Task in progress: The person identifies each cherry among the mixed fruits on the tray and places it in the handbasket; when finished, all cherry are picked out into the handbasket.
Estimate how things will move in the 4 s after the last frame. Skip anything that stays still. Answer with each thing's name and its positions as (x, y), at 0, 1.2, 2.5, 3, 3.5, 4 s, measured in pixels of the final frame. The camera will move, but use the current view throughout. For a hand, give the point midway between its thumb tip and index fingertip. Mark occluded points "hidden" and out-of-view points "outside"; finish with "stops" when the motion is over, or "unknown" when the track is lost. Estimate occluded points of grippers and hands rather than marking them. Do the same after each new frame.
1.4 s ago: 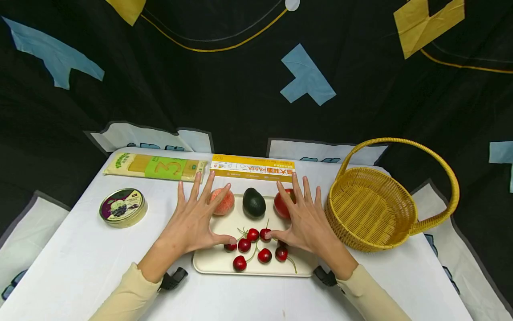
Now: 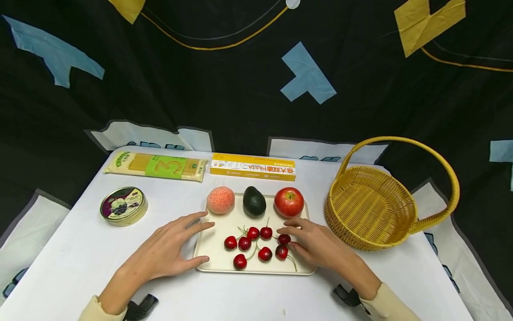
dark red cherry: (284, 239) (290, 234) (348, 198) stops
left hand: (206, 240) (198, 249) stops
right hand: (277, 238) (283, 238) (341, 202) stops

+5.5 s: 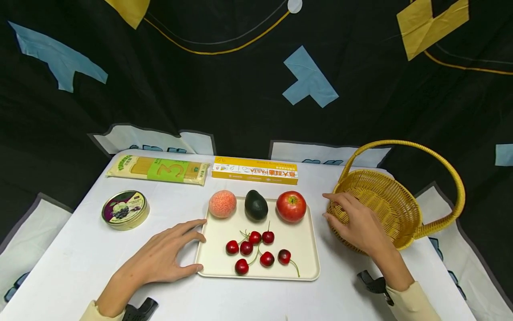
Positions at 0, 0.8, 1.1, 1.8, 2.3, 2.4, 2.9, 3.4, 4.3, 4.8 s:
dark red cherry: (285, 257) (285, 257) (285, 257) (284, 257) (294, 240) (298, 235) (322, 213) (342, 202) (351, 204) (352, 204)
right hand: (317, 206) (282, 236) (278, 246) (275, 259) (287, 243) (291, 238) (314, 217) (334, 205) (342, 205) (344, 204)

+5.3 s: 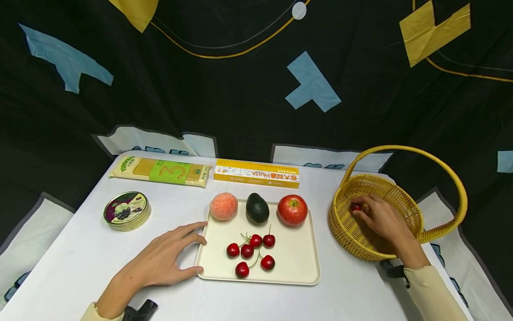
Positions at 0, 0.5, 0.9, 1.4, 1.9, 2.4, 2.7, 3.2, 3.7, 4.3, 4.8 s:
dark red cherry: (269, 241) (269, 241) (269, 241) (269, 241) (269, 241) (269, 241) (269, 241) (269, 241) (269, 241) (272, 242) (291, 227)
right hand: (346, 207) (347, 207) (347, 205) (338, 202) (317, 204) (297, 213) (287, 221) (270, 237) (263, 245) (265, 245) (284, 230)

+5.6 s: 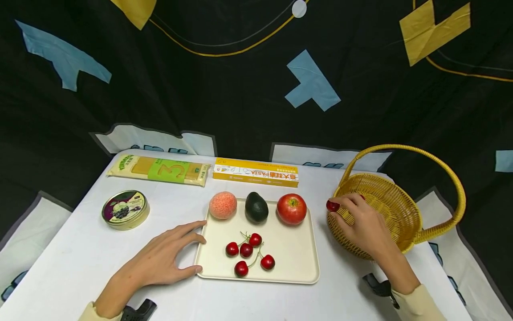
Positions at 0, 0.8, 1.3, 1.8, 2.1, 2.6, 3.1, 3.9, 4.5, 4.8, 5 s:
dark red cherry: (333, 205) (351, 204) (352, 206) stops
right hand: (325, 209) (344, 207) (344, 207) (341, 211) (342, 211) (341, 205) (322, 205) (288, 229) (271, 248) (265, 257) (261, 263)

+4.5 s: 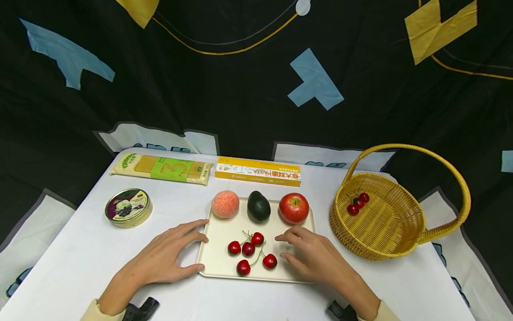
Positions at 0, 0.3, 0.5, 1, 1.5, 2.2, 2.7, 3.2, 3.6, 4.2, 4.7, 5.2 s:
red cherry: (269, 261) (269, 261) (270, 261) (270, 263) (285, 245) (330, 218) (348, 209) (352, 211) (350, 212) (347, 215) stops
right hand: (273, 248) (267, 257) (263, 262) (263, 266) (278, 250) (320, 222) (340, 214) (345, 214) (342, 214) (339, 217) (340, 210) (318, 212)

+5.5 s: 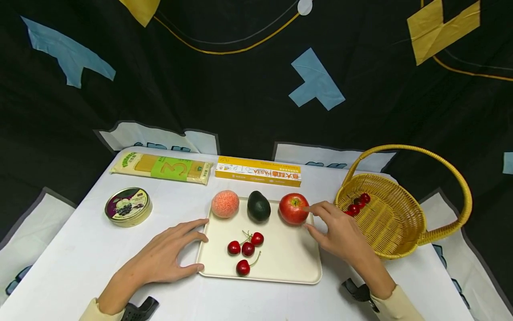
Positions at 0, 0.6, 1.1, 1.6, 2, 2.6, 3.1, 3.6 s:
red cherry: (257, 239) (257, 239) (257, 239) (261, 239) (271, 236) (303, 222) (335, 208) (355, 206)
right hand: (298, 219) (258, 233) (250, 239) (253, 240) (262, 239) (295, 224) (326, 211) (348, 209)

